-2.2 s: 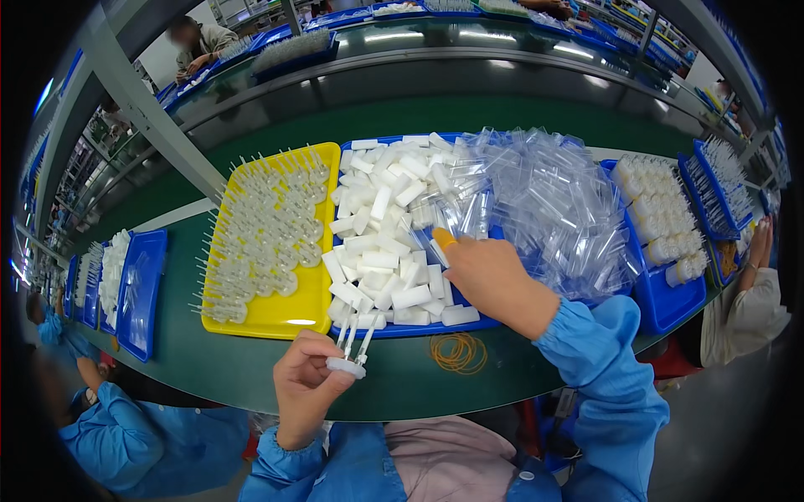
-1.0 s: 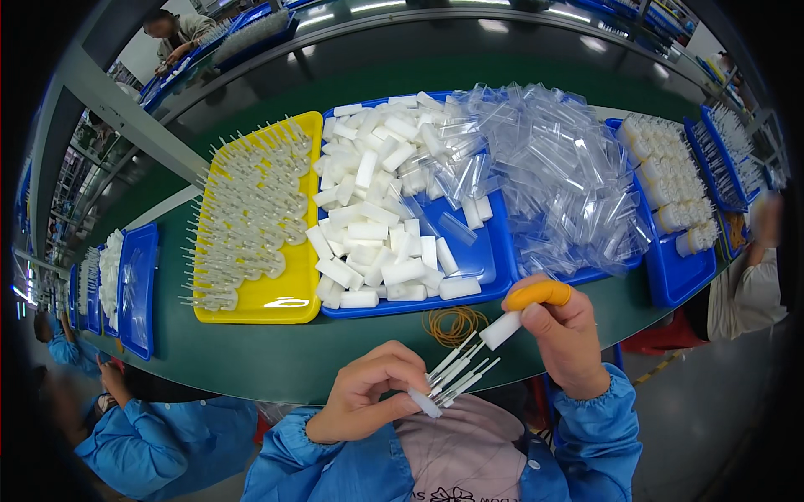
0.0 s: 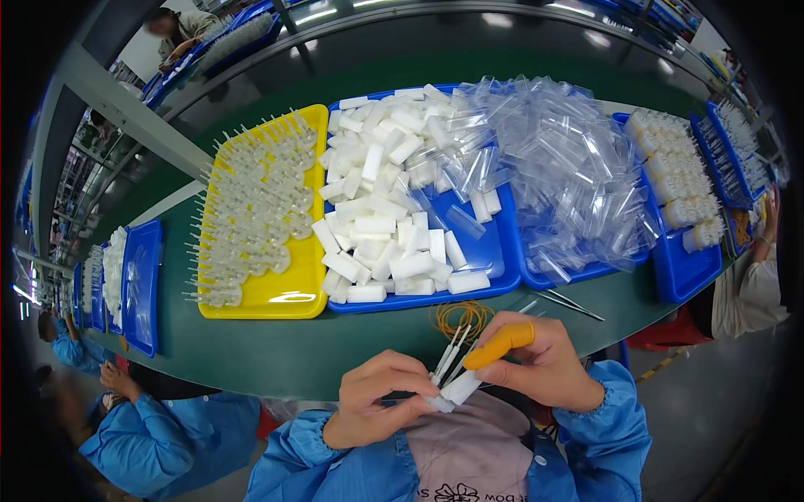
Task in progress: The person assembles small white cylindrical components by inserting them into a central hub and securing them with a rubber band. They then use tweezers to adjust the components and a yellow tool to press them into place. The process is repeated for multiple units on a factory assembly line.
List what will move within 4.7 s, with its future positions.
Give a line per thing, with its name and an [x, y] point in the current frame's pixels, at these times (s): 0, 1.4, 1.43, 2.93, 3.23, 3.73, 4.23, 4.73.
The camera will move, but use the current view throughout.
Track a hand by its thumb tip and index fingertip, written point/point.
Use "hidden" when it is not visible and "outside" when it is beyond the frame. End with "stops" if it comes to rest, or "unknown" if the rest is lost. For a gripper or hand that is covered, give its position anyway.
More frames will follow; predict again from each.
white pronged hub: [445, 387] [450, 373] [450, 373] [438, 358] [420, 352] [386, 331] [381, 349] [412, 377]
white foam block: [461, 388] [469, 361] [469, 361] hidden hidden hidden hidden hidden
white foam block: hidden [491, 299] [490, 302] [452, 343] [432, 335] hidden hidden hidden
white foam block: hidden hidden hidden hidden hidden [438, 260] [471, 267] [453, 301]
left hand: [433, 400]/[432, 385] [434, 392]/[442, 380] [434, 393]/[443, 381] [423, 379]/[416, 355] [410, 372]/[398, 351] [368, 347]/[370, 327] [363, 364]/[369, 344] [391, 390]/[397, 377]
right hand: [481, 375]/[473, 359] [508, 280]/[494, 265] [506, 281]/[493, 265] [453, 388]/[477, 322] [438, 385]/[463, 308] [455, 271]/[451, 248] [479, 269]/[469, 251] [467, 284]/[451, 276]

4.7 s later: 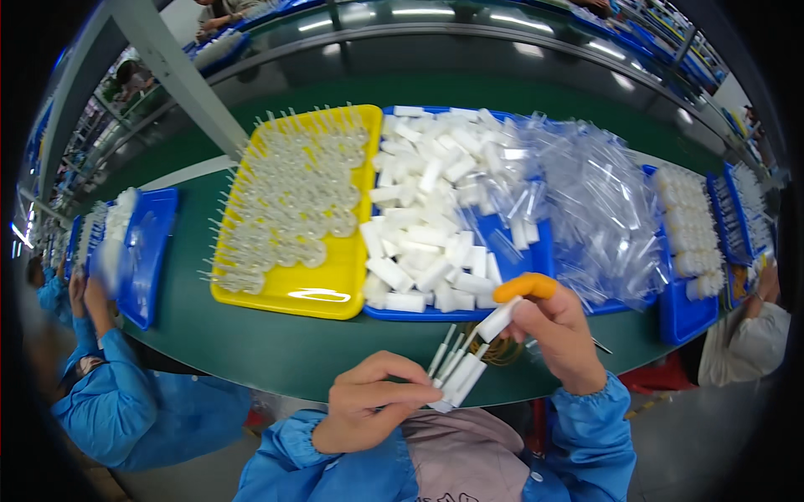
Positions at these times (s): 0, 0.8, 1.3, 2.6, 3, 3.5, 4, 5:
white pronged hub: [448, 389] [463, 388] [454, 388] [457, 378] [462, 383] [471, 392] [471, 389] [471, 359]
white foam block: [498, 320] [506, 324] [470, 376] hidden hidden hidden hidden hidden
white foam block: hidden hidden hidden [510, 304] [560, 290] [510, 342] [506, 358] hidden
left hand: [423, 400]/[437, 387] [429, 410]/[456, 398] [437, 399]/[448, 383] [434, 394]/[448, 381] [434, 408]/[459, 394] [443, 414]/[470, 408] [445, 413]/[473, 409] [448, 378]/[454, 367]
right hand: [514, 305]/[498, 296] [523, 302]/[512, 293] [479, 356]/[478, 344] [524, 308]/[509, 282] [570, 293]/[551, 278] [517, 330]/[517, 326] [514, 349]/[517, 335] [492, 281]/[502, 268]

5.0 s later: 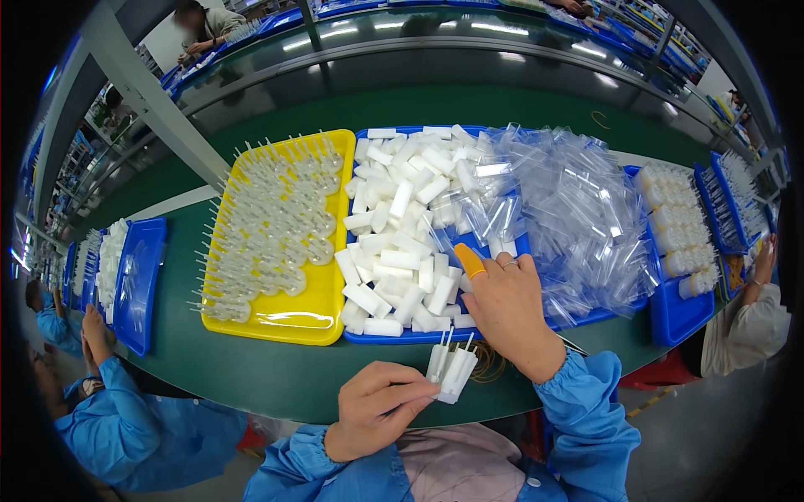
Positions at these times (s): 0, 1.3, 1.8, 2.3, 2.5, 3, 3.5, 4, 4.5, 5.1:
white pronged hub: [448, 379] [455, 388] [455, 393] [435, 385] [446, 384] [467, 395] [465, 395] [468, 401] [468, 400] [465, 391]
clear plastic sleeve: hidden hidden hidden [523, 358] [521, 376] [526, 378] [518, 384] [517, 385] [519, 398] [514, 395]
left hand: [428, 398]/[432, 388] [431, 415]/[454, 409] [462, 431]/[438, 381] [416, 399]/[420, 346] [429, 393]/[438, 348] [444, 403]/[464, 376] [451, 409]/[467, 382] [449, 408]/[471, 386] [454, 409]/[475, 390] [450, 413]/[447, 372]
right hand: [469, 299]/[478, 285] [469, 361]/[471, 350] [475, 384]/[478, 366] [529, 381]/[529, 365] [522, 389]/[524, 370] [528, 386]/[551, 350] [511, 399]/[543, 365] [514, 401]/[540, 371] [505, 409]/[530, 377] [526, 394]/[542, 374]

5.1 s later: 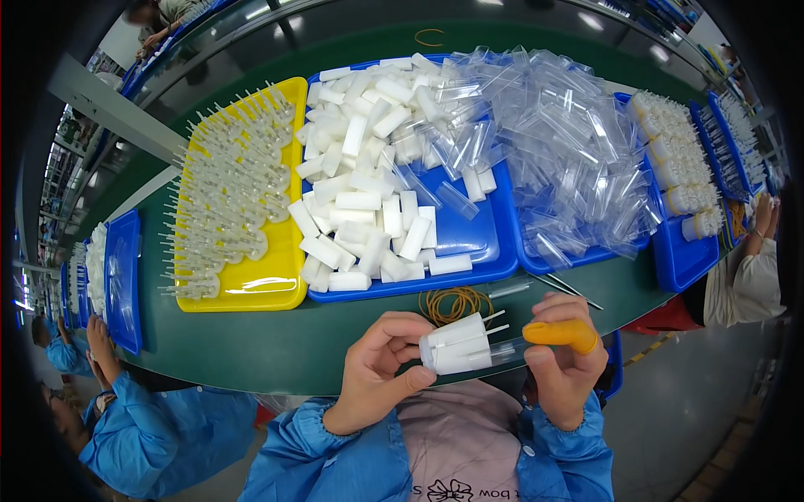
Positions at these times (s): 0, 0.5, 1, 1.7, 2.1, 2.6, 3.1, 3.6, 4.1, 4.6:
white pronged hub: [448, 349] [462, 364] [444, 342] [434, 341] [458, 362] [457, 362] [463, 371] [458, 350] [454, 356] [458, 370]
clear plastic sleeve: [505, 353] [484, 370] [463, 355] [453, 355] [478, 376] [477, 373] hidden hidden hidden hidden
clear plastic sleeve: [509, 290] [509, 290] [502, 291] [541, 317] [544, 330] [525, 347] [526, 357] [512, 352] [495, 363] [481, 376]
left hand: [433, 375]/[426, 328] [449, 391]/[445, 347] [428, 369]/[419, 326] [420, 369]/[408, 326] [442, 391]/[438, 346] [449, 396]/[442, 339] [452, 401]/[468, 355] [447, 380]/[435, 333] [435, 379]/[435, 336] [443, 399]/[441, 358]
right hand: [518, 352]/[536, 327] [496, 369]/[513, 353] [516, 305]/[517, 286] [540, 320]/[544, 293] [565, 342]/[572, 305] [537, 358]/[548, 321] [537, 363]/[553, 324] [535, 362]/[543, 329] [513, 363]/[527, 341] [494, 387]/[506, 361]

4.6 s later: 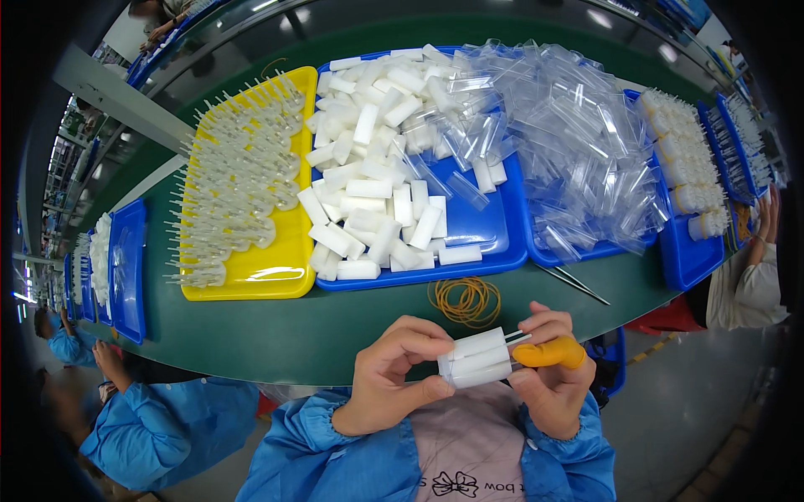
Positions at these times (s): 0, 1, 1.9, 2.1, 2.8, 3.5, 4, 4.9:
white pronged hub: [467, 361] [461, 340] [474, 350] [473, 353] [476, 354] [478, 348] [458, 344] [424, 324]
clear plastic sleeve: [490, 368] [482, 349] hidden hidden hidden hidden hidden hidden
clear plastic sleeve: hidden [551, 315] [539, 324] [539, 332] [529, 341] [513, 354] [475, 354] hidden
left hand: [451, 391]/[450, 349] [444, 369]/[436, 324] [458, 383]/[452, 338] [459, 384]/[455, 339] [463, 384]/[467, 334] [458, 375]/[457, 326] [439, 371]/[437, 324] [407, 359]/[389, 311]
right hand: [503, 379]/[515, 353] [575, 308]/[572, 287] [556, 316]/[566, 290] [558, 323]/[567, 296] [542, 344]/[557, 311] [530, 357]/[546, 338] [502, 355]/[509, 331] [534, 279]/[527, 254]

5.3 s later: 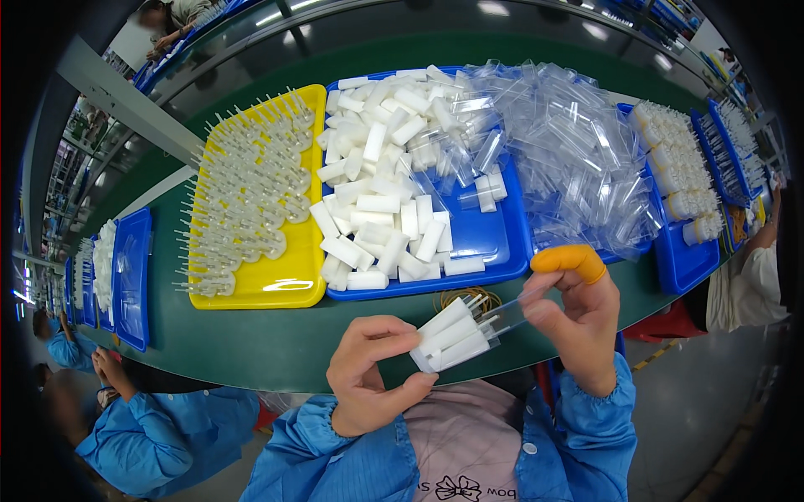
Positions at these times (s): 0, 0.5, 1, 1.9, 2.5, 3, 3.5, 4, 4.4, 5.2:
white pronged hub: [443, 340] [455, 353] [458, 354] [476, 361] [433, 322] [430, 325] [460, 351] [470, 349] [478, 353] [472, 386]
clear plastic sleeve: [509, 314] [497, 333] [499, 339] [498, 364] hidden hidden hidden hidden hidden hidden
clear plastic sleeve: [480, 197] [480, 197] [480, 197] [480, 197] [476, 199] [532, 237] [555, 313] [523, 328] [525, 345] hidden
left hand: [432, 375]/[414, 336] [443, 385]/[446, 333] [447, 378]/[449, 330] [459, 397]/[450, 345] [413, 353]/[403, 308] [418, 363]/[393, 316] [452, 390]/[427, 363] [461, 386]/[466, 340] [463, 394]/[473, 342] [460, 377]/[498, 367]
right hand: [521, 309]/[536, 261] [512, 330]/[535, 300] [512, 339]/[528, 306] [507, 371]/[530, 357] [491, 214]/[490, 195] [547, 260]/[548, 226] [567, 311]/[569, 261] [525, 337]/[549, 295] [522, 355]/[537, 314] [473, 419]/[475, 346]

